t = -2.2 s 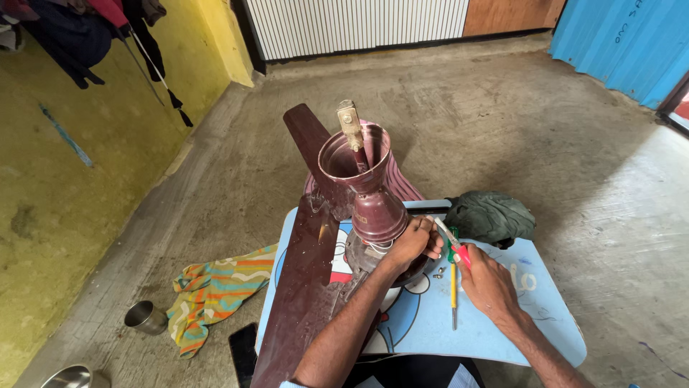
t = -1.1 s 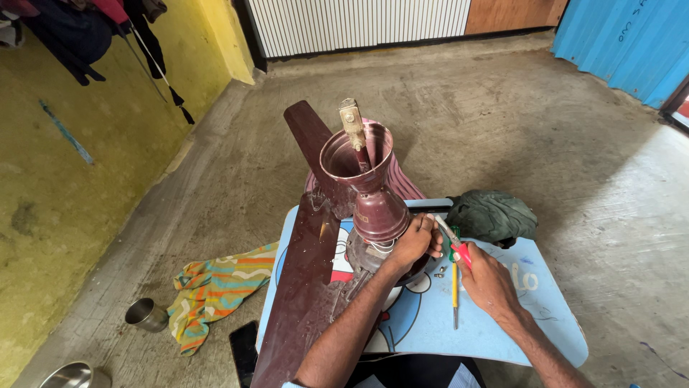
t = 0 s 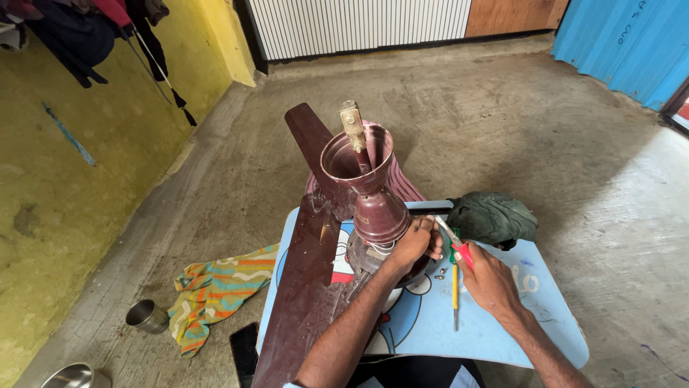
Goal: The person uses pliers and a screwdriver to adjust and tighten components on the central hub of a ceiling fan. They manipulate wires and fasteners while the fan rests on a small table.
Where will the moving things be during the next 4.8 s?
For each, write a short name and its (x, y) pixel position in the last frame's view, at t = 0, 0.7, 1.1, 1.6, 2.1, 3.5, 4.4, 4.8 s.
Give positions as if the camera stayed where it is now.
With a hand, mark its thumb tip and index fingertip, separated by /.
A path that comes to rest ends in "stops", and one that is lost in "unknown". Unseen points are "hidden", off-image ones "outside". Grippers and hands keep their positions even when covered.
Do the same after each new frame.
red-handled pliers: (460, 247) (460, 247) (466, 249) (470, 249) (477, 255) (468, 248) stops
right hand: (459, 258)/(465, 251) (460, 258)/(466, 247) (466, 260)/(473, 259) (471, 259)/(473, 241) (473, 262)/(475, 240) (460, 253)/(470, 251) (460, 250)/(468, 242) (462, 250)/(470, 243)

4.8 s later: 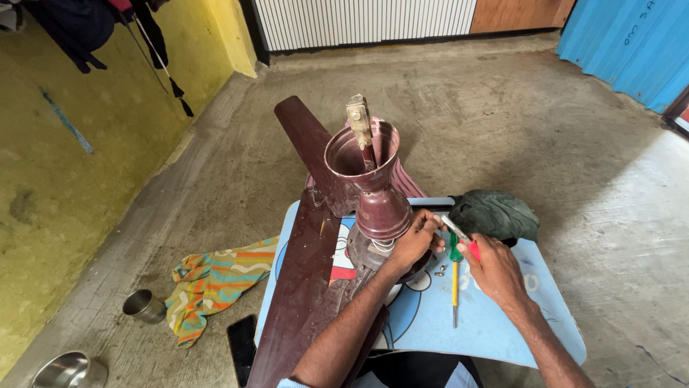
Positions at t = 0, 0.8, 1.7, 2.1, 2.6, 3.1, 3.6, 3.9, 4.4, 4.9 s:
red-handled pliers: (469, 245) (465, 256) (463, 253) (464, 254) (465, 256) (464, 260) stops
left hand: (435, 219)/(438, 226) (438, 219)/(435, 225) (440, 220)/(439, 225) (439, 226)/(436, 225) (441, 225)/(437, 225) (441, 227)/(438, 226) stops
right hand: (461, 247)/(468, 241) (452, 257)/(463, 270) (453, 256)/(466, 266) (452, 257)/(468, 271) (452, 259)/(459, 268) (450, 262)/(459, 273) (451, 263)/(456, 272) (452, 261)/(459, 274) (449, 273)/(448, 269) (448, 280)/(449, 275)

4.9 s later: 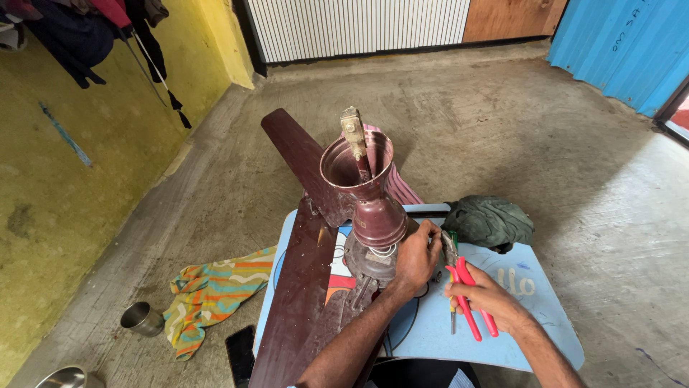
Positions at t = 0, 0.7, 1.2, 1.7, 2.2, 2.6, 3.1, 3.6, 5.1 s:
right hand: (446, 288)/(447, 283) (448, 273)/(448, 285) (448, 271)/(445, 285) (444, 273)/(444, 285) (442, 274)/(445, 284) (444, 273)/(440, 283) stops

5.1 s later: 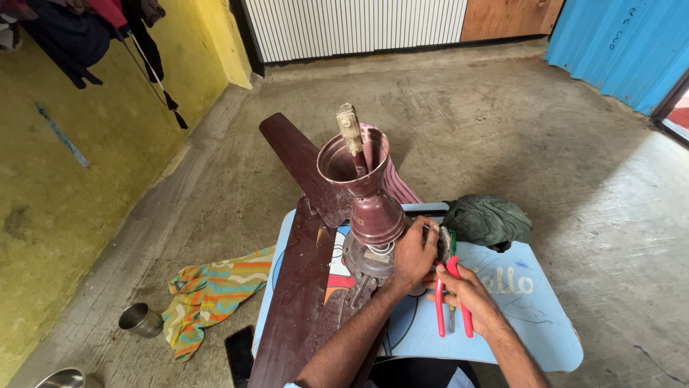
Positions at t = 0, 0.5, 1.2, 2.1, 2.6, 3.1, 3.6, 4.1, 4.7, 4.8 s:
red-handled pliers: (448, 269) (450, 269) (451, 272) (454, 273) (458, 272) (460, 274) stops
left hand: (435, 228)/(433, 228) (434, 225)/(432, 226) (437, 233)/(435, 232) (437, 233)/(435, 234) (437, 232)/(437, 230) (440, 237)/(438, 235) (440, 242)/(435, 237) (440, 241)/(434, 233) (443, 244)/(437, 237) (443, 246)/(437, 239)
right hand: (441, 266)/(434, 274) (441, 267)/(435, 272) (443, 269)/(437, 276) (445, 274)/(441, 278) (446, 275)/(443, 272) (449, 279)/(450, 277) (452, 284)/(448, 278) (452, 282)/(447, 277) (450, 278)/(446, 283) (452, 279)/(448, 285)

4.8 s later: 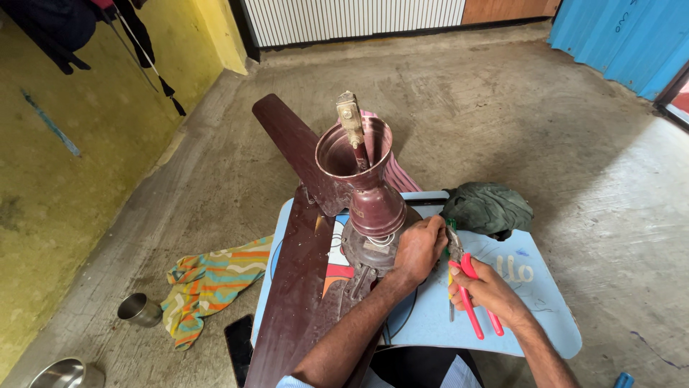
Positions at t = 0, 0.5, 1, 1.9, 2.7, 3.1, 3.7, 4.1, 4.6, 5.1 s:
red-handled pliers: (463, 267) (464, 269) (465, 268) (449, 261) (443, 257) (438, 251) (438, 255) (436, 257) (439, 253) (442, 256)
left hand: (445, 236)/(439, 229) (446, 237)/(440, 230) (447, 234)/(441, 225) (425, 211)/(453, 223) (430, 199)/(440, 221) (427, 190)/(437, 214) (425, 200)/(445, 211) (425, 202)/(435, 219) (421, 197)/(446, 204) (419, 205)/(443, 209)
right hand: (454, 269)/(449, 275) (450, 268)/(451, 282) (451, 271)/(455, 284) (444, 261)/(432, 266) (437, 257)/(428, 277) (440, 263)/(423, 287) (430, 265)/(428, 290) (427, 267)/(431, 294) (431, 266)/(433, 290) (445, 260)/(426, 265)

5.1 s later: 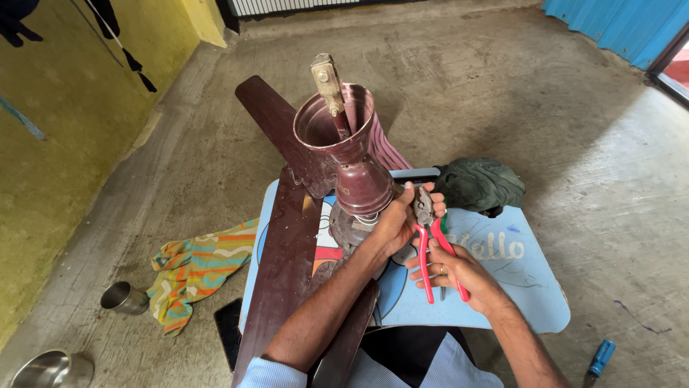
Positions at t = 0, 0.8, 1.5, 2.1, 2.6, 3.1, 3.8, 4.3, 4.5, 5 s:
red-handled pliers: (431, 235) (489, 263) (484, 261) (481, 237) (443, 231) (416, 169) (422, 98) (424, 84) (408, 112) (429, 124)
left hand: (408, 183)/(432, 187) (446, 227)/(444, 225) (442, 223)/(443, 216) (310, 124)/(311, 121) (331, 111)/(335, 72) (334, 109)/(330, 83) (335, 103)/(316, 67) (321, 94)/(332, 83) (315, 86)/(339, 93) (328, 94)/(339, 100)
right hand: (434, 239)/(415, 244) (492, 264)/(474, 263) (487, 261)/(471, 262) (491, 246)/(469, 233) (457, 243)/(427, 225) (445, 181)/(409, 165) (452, 102)/(411, 91) (443, 121)/(428, 69) (430, 140)/(405, 94) (439, 147)/(431, 109)

